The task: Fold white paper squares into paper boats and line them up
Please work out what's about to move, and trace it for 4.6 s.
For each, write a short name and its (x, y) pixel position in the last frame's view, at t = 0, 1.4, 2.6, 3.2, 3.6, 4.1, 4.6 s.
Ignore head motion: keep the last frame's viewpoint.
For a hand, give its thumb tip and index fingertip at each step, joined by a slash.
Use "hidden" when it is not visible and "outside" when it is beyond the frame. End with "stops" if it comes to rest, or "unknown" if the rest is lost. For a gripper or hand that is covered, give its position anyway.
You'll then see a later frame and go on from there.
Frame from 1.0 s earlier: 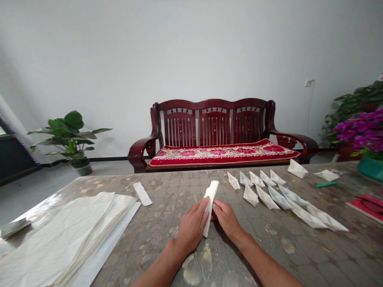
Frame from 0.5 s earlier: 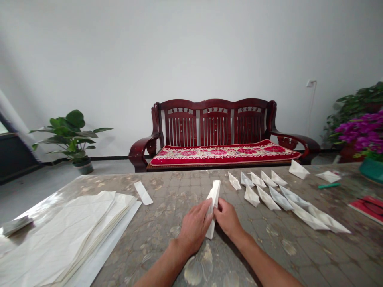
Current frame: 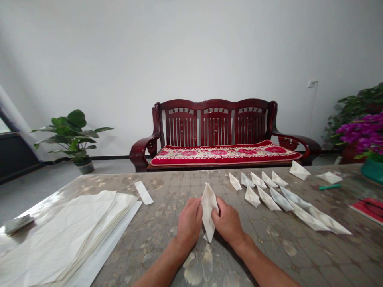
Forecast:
left hand: (200, 205)/(206, 200) (195, 212)/(205, 206) (198, 215)/(208, 208) (202, 219)/(212, 221) (196, 216)/(206, 212) (208, 232)/(214, 228) (210, 232)/(213, 235)
right hand: (216, 209)/(211, 201) (220, 211)/(208, 207) (215, 210)/(210, 212) (216, 210)/(211, 212) (217, 211)/(211, 212) (216, 211)/(211, 207) (216, 208)/(214, 197)

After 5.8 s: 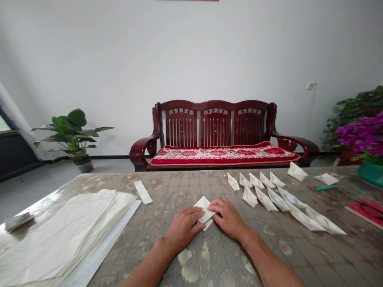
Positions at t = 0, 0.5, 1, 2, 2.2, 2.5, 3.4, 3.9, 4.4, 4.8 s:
left hand: (204, 224)/(208, 216) (195, 210)/(198, 213) (193, 208)/(193, 213) (192, 208)/(190, 213) (192, 208)/(190, 213) (192, 208)/(190, 214) (198, 216)/(204, 214) (197, 214)/(196, 205) (196, 216)/(195, 214) (196, 214)/(196, 208)
right hand: (215, 214)/(206, 212) (214, 207)/(212, 212) (217, 205)/(218, 210) (219, 204)/(219, 209) (219, 205)/(219, 209) (219, 205)/(218, 208) (217, 212)/(212, 217) (216, 211)/(215, 213) (215, 213)/(212, 207) (216, 215)/(213, 209)

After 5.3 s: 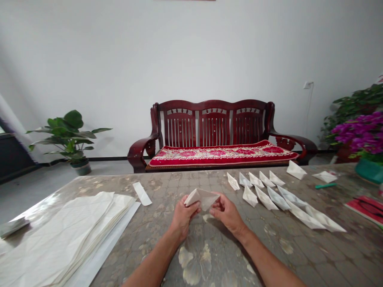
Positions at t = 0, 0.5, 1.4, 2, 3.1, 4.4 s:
folded white paper: (202, 199) (205, 204) (204, 205) (205, 207) stops
left hand: (202, 203)/(198, 199) (199, 206)/(197, 196) (203, 212)/(203, 218) (197, 210)/(195, 215) (196, 210)/(201, 207) (194, 212)/(201, 204)
right hand: (210, 211)/(211, 197) (220, 204)/(216, 206) (212, 210)/(213, 215) (216, 208)/(213, 204) (216, 208)/(210, 206) (207, 217)/(209, 200)

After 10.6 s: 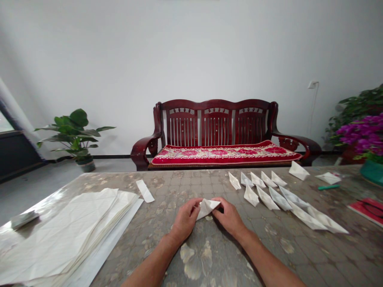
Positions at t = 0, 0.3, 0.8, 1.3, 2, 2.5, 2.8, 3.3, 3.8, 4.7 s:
left hand: (199, 207)/(203, 201) (199, 207)/(204, 202) (194, 207)/(199, 193) (206, 212)/(209, 203) (205, 210)/(211, 203) (204, 207)/(212, 201) (199, 205)/(206, 203) (201, 215)/(208, 214) (200, 210)/(199, 217) (198, 208)/(205, 201)
right hand: (213, 210)/(210, 202) (213, 209)/(210, 202) (212, 209)/(208, 203) (211, 210)/(210, 211) (212, 209)/(213, 212) (208, 208)/(210, 200) (215, 208)/(210, 197) (215, 212)/(208, 213) (212, 209)/(212, 214) (214, 209)/(209, 212)

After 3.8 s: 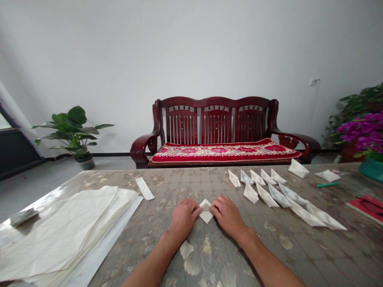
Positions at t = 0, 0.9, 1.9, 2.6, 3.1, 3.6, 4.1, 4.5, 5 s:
folded white paper: (206, 211) (205, 212) (207, 216) (207, 204) (205, 207) (203, 206) (203, 202) stops
left hand: (200, 208)/(198, 214) (198, 205)/(204, 198) (204, 216)/(202, 209) (201, 207)/(199, 207) (199, 208)/(203, 211) (199, 210)/(201, 213) (203, 206)/(202, 215) (198, 203)/(198, 212) (197, 203)/(196, 207)
right hand: (212, 206)/(212, 211) (213, 207)/(208, 209) (212, 207)/(209, 207) (212, 205)/(209, 204) (213, 206)/(210, 210) (206, 213)/(206, 213) (209, 205)/(209, 209) stops

